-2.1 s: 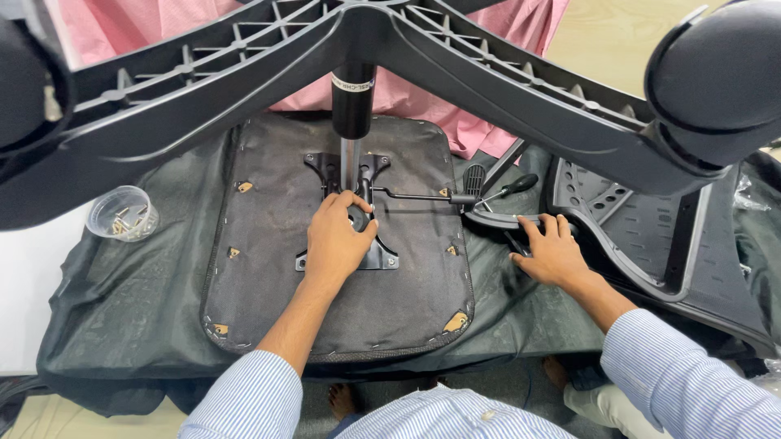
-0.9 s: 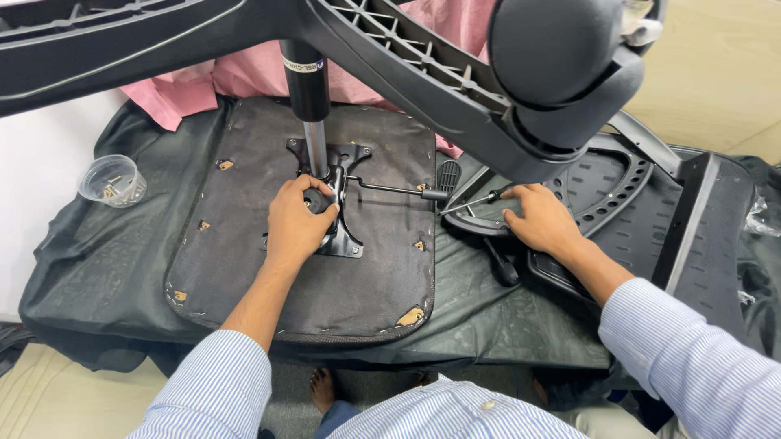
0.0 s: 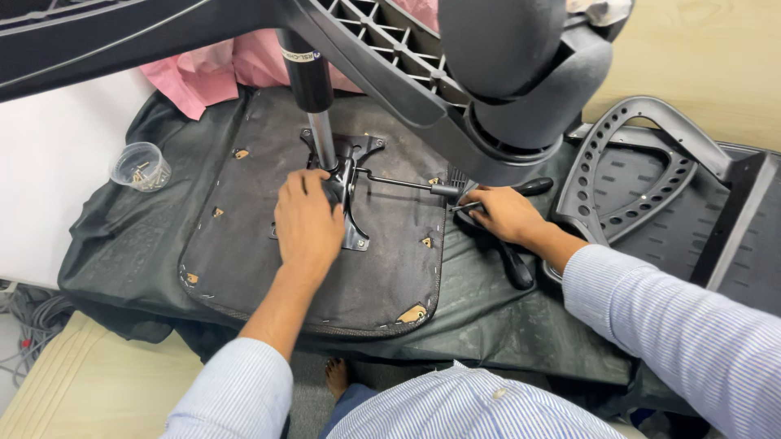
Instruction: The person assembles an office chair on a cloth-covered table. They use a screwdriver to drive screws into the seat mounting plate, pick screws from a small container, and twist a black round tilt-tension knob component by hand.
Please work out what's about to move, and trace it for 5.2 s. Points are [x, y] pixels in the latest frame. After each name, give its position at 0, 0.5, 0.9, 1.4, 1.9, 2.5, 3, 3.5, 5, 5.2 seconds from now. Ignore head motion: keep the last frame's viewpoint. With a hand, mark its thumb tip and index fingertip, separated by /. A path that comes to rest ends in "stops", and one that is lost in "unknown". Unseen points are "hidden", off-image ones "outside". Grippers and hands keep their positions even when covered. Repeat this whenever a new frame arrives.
black-handled screwdriver: [503, 195] [496, 218] [450, 231] [429, 252] [443, 222] [423, 229] [392, 233] [371, 218] [332, 213] [339, 215]
left hand: [339, 207]/[324, 174] [417, 240]/[418, 225] [397, 216]/[409, 219] [334, 210]/[347, 211] [367, 248]/[368, 245] [351, 256]/[341, 239] [348, 249]/[346, 240] [349, 245]/[346, 238] [351, 249]/[345, 247] [350, 248]/[347, 246]
right hand: [473, 216]/[464, 204] [463, 209]/[466, 202] [405, 228]/[405, 217] [430, 253]/[418, 258] [455, 218]/[459, 210] [435, 241]/[434, 232] [399, 247]/[393, 229] [363, 232]/[358, 196] [322, 213]/[301, 201] [340, 207]/[305, 203]

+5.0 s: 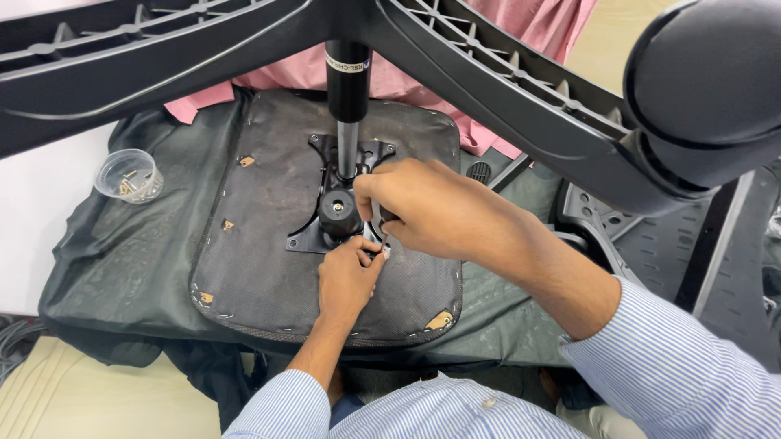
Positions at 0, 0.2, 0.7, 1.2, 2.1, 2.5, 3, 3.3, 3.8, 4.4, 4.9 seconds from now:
black-handled screwdriver: [386, 221] [392, 222] [397, 220] [401, 209] [392, 202] [397, 207] [406, 213] [401, 216] [412, 217] stops
left hand: [388, 256]/[379, 254] [387, 255]/[381, 252] [386, 256]/[382, 244] [399, 230]/[392, 223] [390, 230]/[385, 219] [387, 240]/[387, 223] [385, 249]/[384, 244] [386, 253]/[384, 247] stops
right hand: [396, 223]/[371, 211] [414, 216]/[374, 213] [397, 218]/[389, 189] [388, 220]/[394, 191] [386, 216]/[391, 173] [401, 208]/[385, 164] [396, 200]/[419, 181] [408, 214]/[390, 190] [403, 197]/[413, 177] [408, 209]/[436, 185] [449, 219]/[405, 214]

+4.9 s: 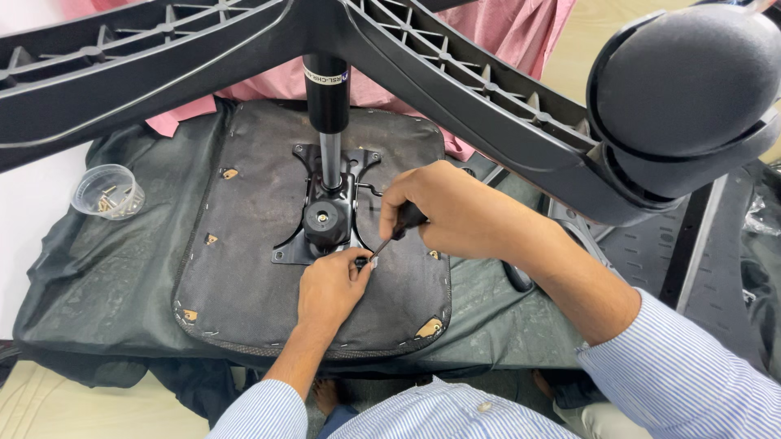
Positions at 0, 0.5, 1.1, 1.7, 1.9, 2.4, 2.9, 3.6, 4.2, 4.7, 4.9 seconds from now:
black-handled screwdriver: [398, 229] [401, 228] [398, 224] [392, 230] [401, 228] [395, 230] [382, 238] [396, 237] [398, 249] [406, 242] [408, 245]
right hand: [431, 232]/[386, 229] [398, 222]/[393, 188] [389, 227]/[413, 182] [421, 230]/[383, 225] [406, 223]/[424, 190] [411, 245]/[389, 205] [401, 249]/[370, 223] [405, 243]/[394, 194] [427, 267]/[390, 239] [430, 247]/[414, 232] [419, 261]/[388, 239]

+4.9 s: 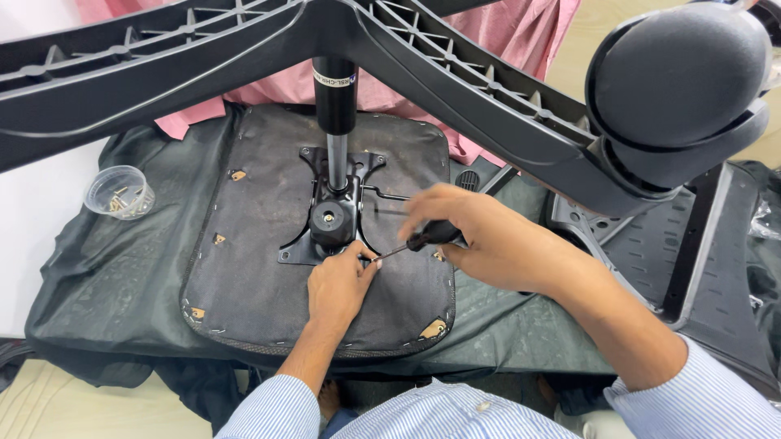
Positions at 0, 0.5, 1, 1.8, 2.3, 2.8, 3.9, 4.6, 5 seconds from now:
black-handled screwdriver: [416, 241] [420, 237] [427, 238] [441, 232] [415, 241] [424, 243] stops
right hand: [427, 257]/[397, 235] [448, 248]/[426, 237] [462, 247]/[436, 225] [448, 256]/[439, 259] [408, 266]/[402, 263] stops

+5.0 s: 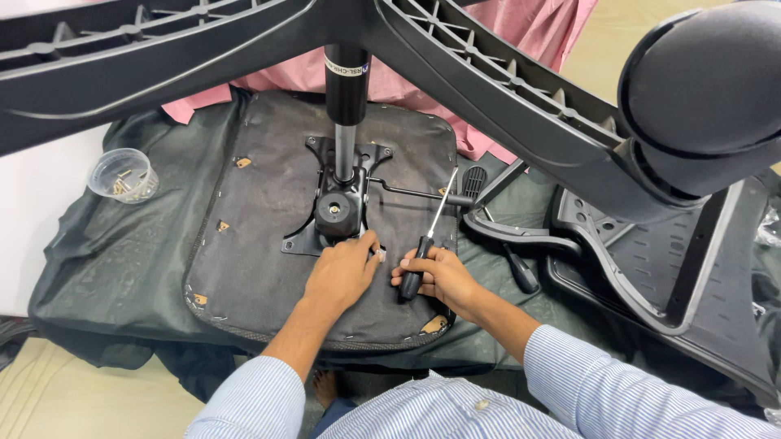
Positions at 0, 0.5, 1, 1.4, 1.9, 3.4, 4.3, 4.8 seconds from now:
black-handled screwdriver: [428, 238] [428, 238] [429, 239] [409, 231] [386, 231] [389, 237] stops
left hand: [381, 255]/[372, 248] [387, 248]/[370, 261] [386, 249]/[370, 259] [384, 252]/[370, 240] [382, 257]/[378, 240] [364, 256]/[365, 242] [377, 281]/[367, 245] [382, 279]/[371, 245]
right hand: [407, 260]/[407, 259] [406, 260]/[404, 262] [405, 263]/[406, 262] [407, 256]/[405, 250] [386, 255]/[384, 250] [392, 273]/[384, 257] stops

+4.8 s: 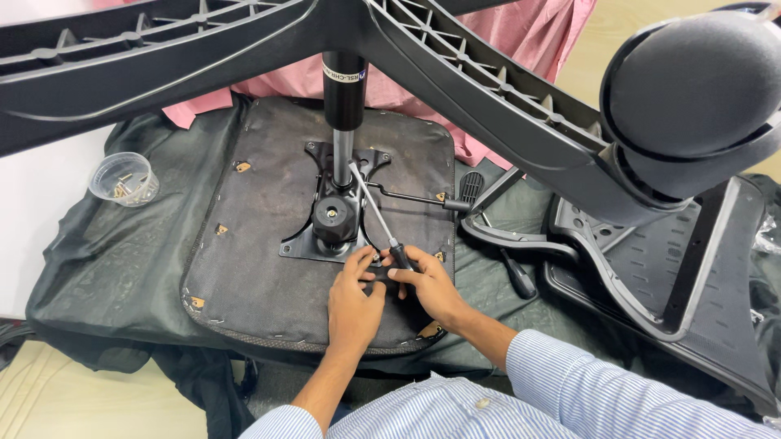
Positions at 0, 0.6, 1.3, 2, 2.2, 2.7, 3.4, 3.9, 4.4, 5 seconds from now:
black-handled screwdriver: [393, 241] [393, 241] [392, 239] [397, 242] [399, 243] [394, 245] [415, 240] [412, 246] stops
left hand: [379, 282]/[369, 247] [379, 282]/[363, 247] [379, 279]/[363, 250] [380, 285]/[369, 249] [374, 283]/[366, 251] [375, 287]/[365, 255] [377, 258]/[371, 244] [372, 257]/[376, 247] [381, 253]/[365, 257] [379, 250]/[366, 258]
right hand: [391, 272]/[381, 255] [394, 273]/[381, 258] [394, 271]/[381, 258] [397, 272]/[391, 268] [396, 272]/[386, 262] [395, 274]/[386, 270] [409, 269]/[399, 266] [409, 275]/[400, 271] stops

